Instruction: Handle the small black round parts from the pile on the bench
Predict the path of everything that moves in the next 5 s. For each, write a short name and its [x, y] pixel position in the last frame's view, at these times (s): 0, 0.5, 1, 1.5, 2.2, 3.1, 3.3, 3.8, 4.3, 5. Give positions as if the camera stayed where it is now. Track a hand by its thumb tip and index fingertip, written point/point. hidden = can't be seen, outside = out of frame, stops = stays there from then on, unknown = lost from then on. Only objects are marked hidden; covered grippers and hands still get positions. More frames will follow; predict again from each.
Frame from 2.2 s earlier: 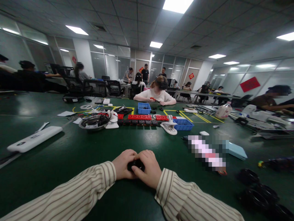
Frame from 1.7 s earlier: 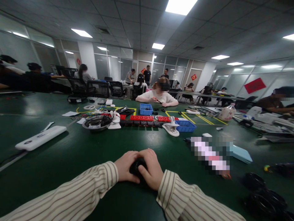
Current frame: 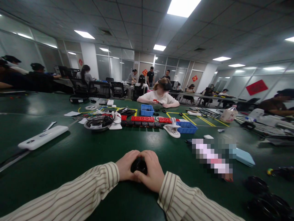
left hand: [141, 179]/[142, 160] [138, 175]/[141, 165] [140, 180]/[143, 164] [135, 176]/[140, 170] [137, 178]/[141, 167] [138, 178]/[139, 167] [136, 177]/[141, 169] [142, 180]/[142, 164] [136, 178]/[141, 170] [141, 181]/[143, 165]
right hand: [135, 172]/[138, 158] [139, 171]/[136, 165] [134, 172]/[136, 161] [139, 173]/[134, 170] [137, 170]/[139, 164] [136, 170]/[138, 165] [139, 173]/[135, 172] [134, 170]/[140, 163] [139, 174]/[136, 169] [135, 168]/[142, 164]

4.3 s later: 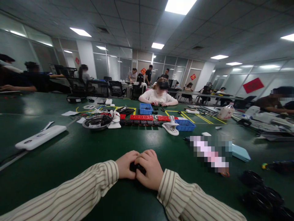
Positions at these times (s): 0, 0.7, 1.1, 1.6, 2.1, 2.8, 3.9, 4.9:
left hand: [135, 175]/[141, 167] [140, 177]/[143, 162] [137, 175]/[143, 165] [141, 178]/[143, 159] [137, 174]/[142, 164] [141, 179]/[143, 161] [139, 176]/[143, 163] [139, 174]/[140, 164]
right hand: [138, 171]/[135, 166] [134, 165]/[141, 161] [140, 173]/[134, 167] [134, 169]/[139, 158] [140, 171]/[132, 166] [133, 170]/[139, 160] [136, 166]/[138, 162] [136, 166]/[140, 162]

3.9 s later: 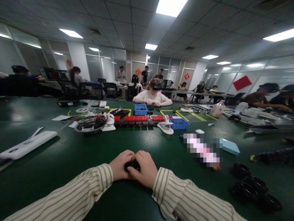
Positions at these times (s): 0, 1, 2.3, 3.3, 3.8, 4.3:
left hand: [134, 177]/[137, 164] [134, 175]/[135, 165] [134, 180]/[138, 163] [133, 182]/[139, 163] [130, 177]/[136, 167] [135, 186]/[139, 161]
right hand: [130, 168]/[133, 163] [130, 167]/[134, 163] [128, 175]/[128, 163] [125, 179]/[130, 163] [129, 174]/[130, 166] [126, 173]/[133, 161]

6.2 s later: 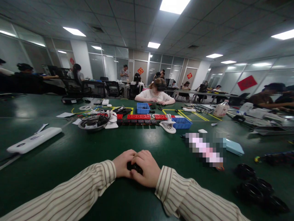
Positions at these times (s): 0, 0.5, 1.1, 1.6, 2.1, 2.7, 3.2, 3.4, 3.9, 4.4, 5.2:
left hand: [135, 176]/[137, 167] [137, 177]/[138, 163] [136, 180]/[141, 165] [136, 173]/[139, 163] [136, 170]/[139, 160] [137, 173]/[142, 158] [134, 170]/[139, 162] [135, 172]/[140, 160] [133, 172]/[139, 162] [138, 173]/[138, 160] [137, 172]/[139, 159]
right hand: [133, 171]/[133, 167] [128, 173]/[133, 162] [132, 176]/[133, 165] [133, 167]/[135, 162] [132, 165]/[135, 157] [133, 170]/[131, 158] [136, 168]/[133, 163] [136, 171]/[130, 160] [136, 168]/[131, 161] [131, 166]/[135, 157] [132, 165]/[135, 156]

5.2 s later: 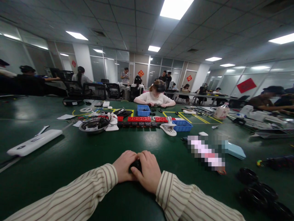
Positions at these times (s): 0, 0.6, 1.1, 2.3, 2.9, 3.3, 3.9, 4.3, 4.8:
small black round part: [136, 166] [135, 170] [134, 169] [134, 171] [135, 169] [135, 171] [135, 173] [136, 169] [136, 173]
left hand: [138, 176]/[140, 162] [137, 180]/[141, 166] [137, 180]/[139, 167] [135, 181]/[141, 166] [134, 177]/[139, 168] [137, 182]/[141, 164] [135, 180]/[140, 166] [136, 178]/[139, 167] [137, 181]/[143, 163]
right hand: [133, 169]/[136, 159] [135, 176]/[131, 166] [132, 174]/[133, 166] [139, 181]/[129, 168] [135, 172]/[133, 166] [132, 178]/[133, 166] [138, 179]/[131, 171] [133, 172]/[136, 165] [135, 180]/[131, 168]

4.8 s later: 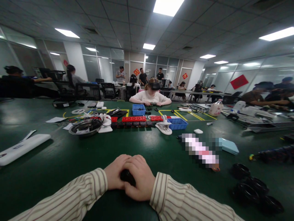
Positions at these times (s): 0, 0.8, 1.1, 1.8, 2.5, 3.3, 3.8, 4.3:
small black round part: [128, 177] [127, 175] [128, 173] [129, 172] [123, 173] [122, 177] [128, 176] [120, 179]
left hand: [130, 185]/[137, 165] [129, 184]/[136, 163] [128, 180]/[132, 171] [131, 191]/[133, 166] [128, 184]/[131, 175] [126, 187]/[127, 178] [131, 195]/[130, 173] [125, 195]/[131, 177]
right hand: [126, 185]/[122, 172] [124, 184]/[122, 171] [126, 176]/[127, 170] [124, 176]/[130, 165] [129, 191]/[126, 194] [129, 189]/[123, 189] [120, 184]/[128, 172] [128, 194]/[119, 193]

